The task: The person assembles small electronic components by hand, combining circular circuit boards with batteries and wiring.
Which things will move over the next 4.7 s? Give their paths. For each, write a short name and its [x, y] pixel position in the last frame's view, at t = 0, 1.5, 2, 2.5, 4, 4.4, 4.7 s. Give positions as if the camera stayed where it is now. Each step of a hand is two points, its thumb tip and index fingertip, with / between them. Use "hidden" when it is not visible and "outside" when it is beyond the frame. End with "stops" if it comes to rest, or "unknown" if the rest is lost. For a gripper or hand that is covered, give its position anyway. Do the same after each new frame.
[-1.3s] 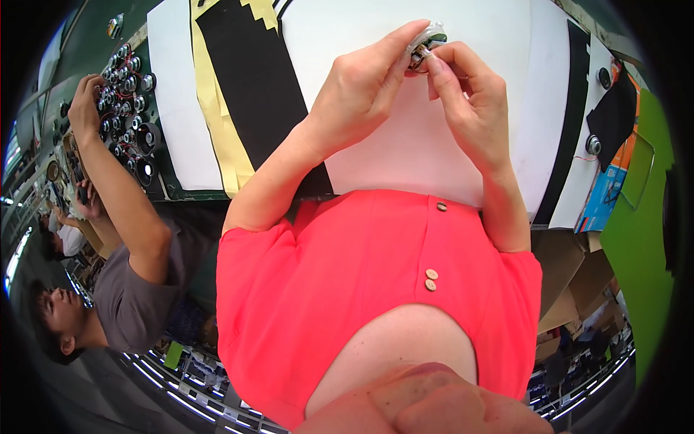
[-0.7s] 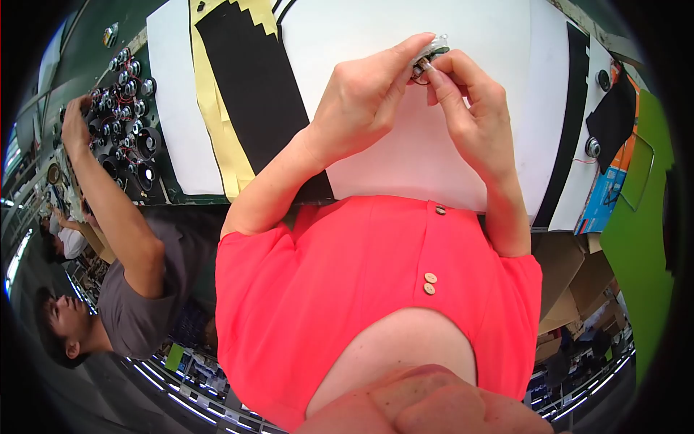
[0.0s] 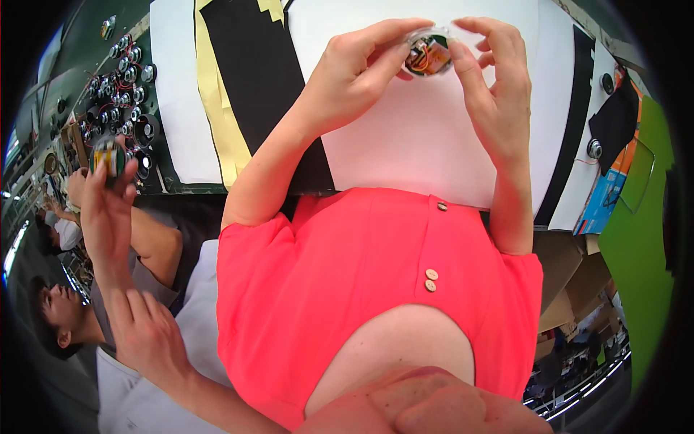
round circuit board with yellow battery: [427, 54] [436, 75] [441, 77] [434, 72] [433, 60] [427, 66] [434, 64]
left hand: [404, 47]/[425, 23] [422, 58]/[419, 56] [427, 61]/[425, 54] [421, 58]/[425, 47] [419, 54]/[430, 42] [412, 59]/[421, 49] [418, 56]/[425, 43]
right hand: [466, 37]/[462, 20] [439, 51]/[438, 45] [442, 58]/[443, 44] [438, 60]/[435, 36] [437, 44]/[438, 24] [433, 51]/[431, 32] [446, 51]/[445, 32]

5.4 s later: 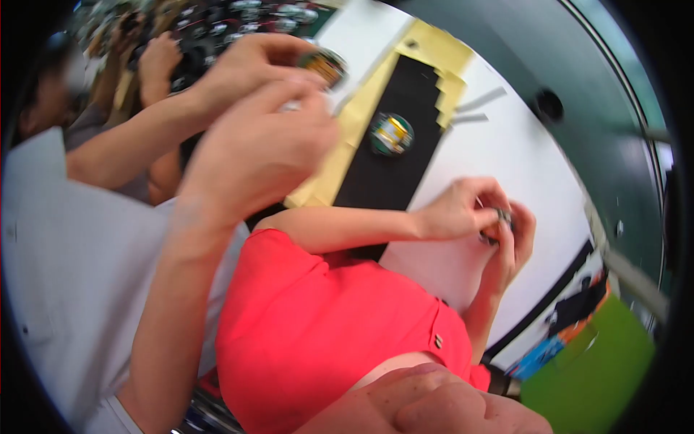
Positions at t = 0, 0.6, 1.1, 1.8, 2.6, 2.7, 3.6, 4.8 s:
round circuit board with yellow battery: [497, 227] [501, 228] [498, 228] [493, 228] [499, 214] [499, 212] [497, 215] [505, 211]
left hand: [494, 216]/[504, 212] [494, 212]/[502, 206] [492, 213]/[501, 209] [495, 212]/[502, 208] [487, 203]/[496, 192] [486, 202]/[494, 192] [483, 196]/[488, 190] [482, 215]/[490, 192]
right hand: [505, 220]/[511, 204] [503, 221]/[509, 201] [508, 221]/[509, 200] [503, 218]/[508, 197] [506, 211]/[509, 192] [503, 210]/[508, 192] [498, 209]/[502, 193] [501, 202]/[508, 193]

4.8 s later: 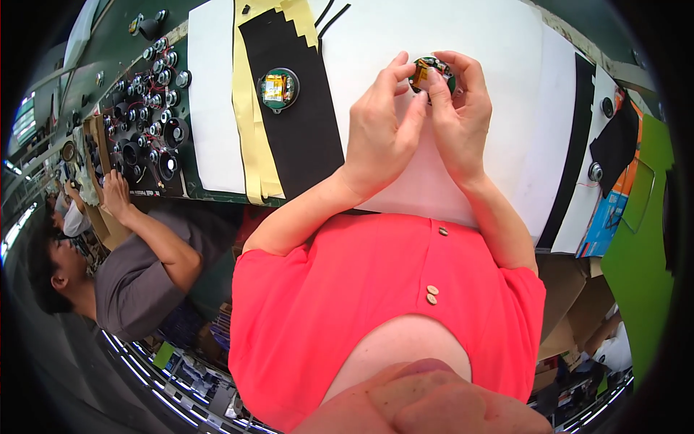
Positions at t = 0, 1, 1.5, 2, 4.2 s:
round circuit board with yellow battery: [432, 78] outside outside stops
round circuit board with yellow battery: [279, 88] [281, 88] [293, 77] outside hidden
left hand: [421, 99]/[412, 70] [296, 105]/[273, 67] [313, 93]/[293, 51] outside [288, 17]/[285, 17]
right hand: [433, 73]/[436, 58] outside outside [414, 82]/[404, 83] [337, 160]/[316, 125]

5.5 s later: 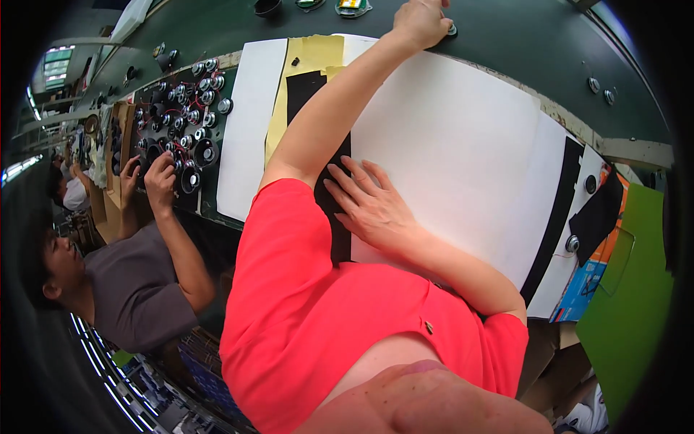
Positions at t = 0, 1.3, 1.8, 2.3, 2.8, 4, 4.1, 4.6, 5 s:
round circuit board with yellow battery: [351, 5] [339, 4] [373, 29] [429, 100] [446, 133] [454, 135] stops
left hand: [448, 18]/[441, 13] [325, 1]/outside [352, 27]/[352, 14] [410, 87]/[411, 80] [429, 118]/[434, 109] [444, 122]/[439, 116] stops
right hand: [343, 215]/[332, 183] [333, 15]/outside [368, 36]/[369, 7] [423, 112]/[432, 70] [444, 143]/[451, 100] [448, 138]/[461, 111] stops

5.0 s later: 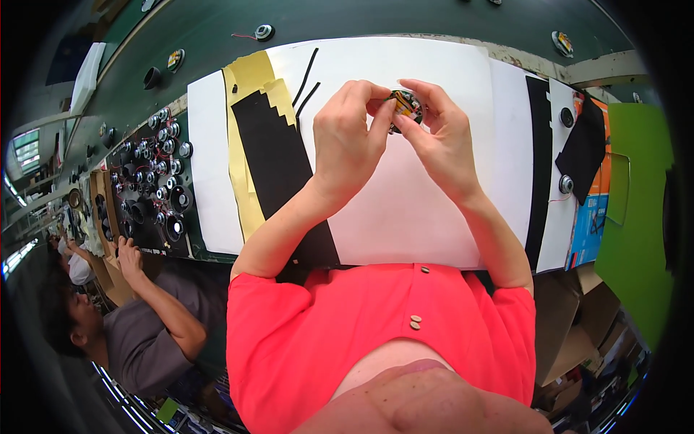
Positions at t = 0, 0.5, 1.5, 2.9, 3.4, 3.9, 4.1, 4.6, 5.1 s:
round circuit board with yellow battery: [403, 110] [403, 89] outside hidden hidden hidden hidden hidden hidden
round circuit board with yellow battery: [563, 43] [563, 43] [563, 43] [402, 124] [403, 124] [405, 127] [405, 128] [399, 131] [385, 120]
left hand: [391, 104]/[382, 101] [392, 87]/[386, 80] [310, 174]/[310, 165] [388, 120]/[387, 107] [385, 119]/[381, 115] [379, 116]/[387, 114] [395, 113]/[397, 116] [385, 116]/[378, 94] [397, 132]/[389, 100]
right hand: [397, 116]/[402, 86] [399, 89]/[403, 66] [445, 55]/[446, 46] [407, 135]/[423, 89] [406, 137]/[417, 95] [408, 130]/[414, 95] [409, 128]/[414, 95] [404, 135]/[416, 94] [417, 117]/[416, 118]

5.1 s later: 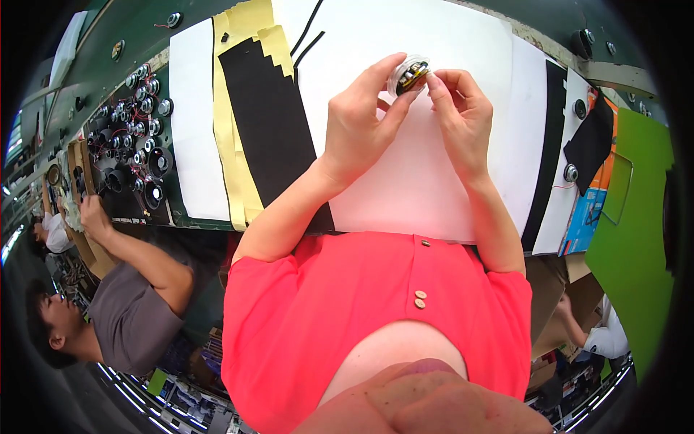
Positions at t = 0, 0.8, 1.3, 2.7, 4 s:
round circuit board with yellow battery: [410, 76] [412, 85] [415, 83] [415, 94] [419, 98]
left hand: [410, 93]/[406, 57] [414, 98]/[416, 66] [410, 99]/[416, 64] [409, 92]/[412, 71] [417, 108]/[424, 85]
right hand: [432, 80]/[430, 81] [427, 86]/[426, 75] [433, 85]/[421, 86] [423, 98]/[419, 102] [429, 101]/[428, 109]

